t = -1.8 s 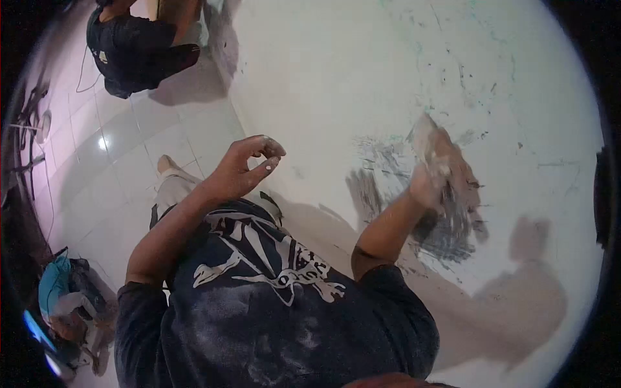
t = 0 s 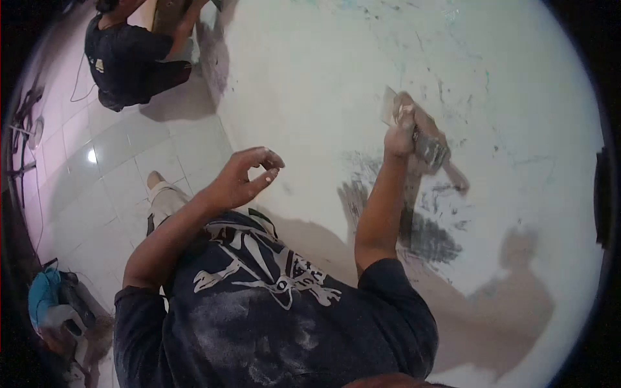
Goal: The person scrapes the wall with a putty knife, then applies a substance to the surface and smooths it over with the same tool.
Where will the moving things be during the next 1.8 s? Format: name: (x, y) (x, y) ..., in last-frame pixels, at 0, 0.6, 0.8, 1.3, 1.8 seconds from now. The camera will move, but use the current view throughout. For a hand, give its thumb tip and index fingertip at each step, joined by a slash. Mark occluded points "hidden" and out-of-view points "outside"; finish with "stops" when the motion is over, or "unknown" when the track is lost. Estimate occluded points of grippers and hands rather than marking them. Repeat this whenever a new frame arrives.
metal putty knife: (406, 121) (411, 122) (423, 145) (439, 150) (422, 127)
left hand: (276, 172)/(279, 167) (272, 163)/(276, 157) (277, 165)/(279, 161) (279, 165)/(282, 161) (278, 159)/(282, 153)
right hand: (403, 125)/(416, 113) (415, 111)/(412, 113) (452, 172)/(432, 135) (478, 241)/(454, 184) (413, 130)/(429, 168)

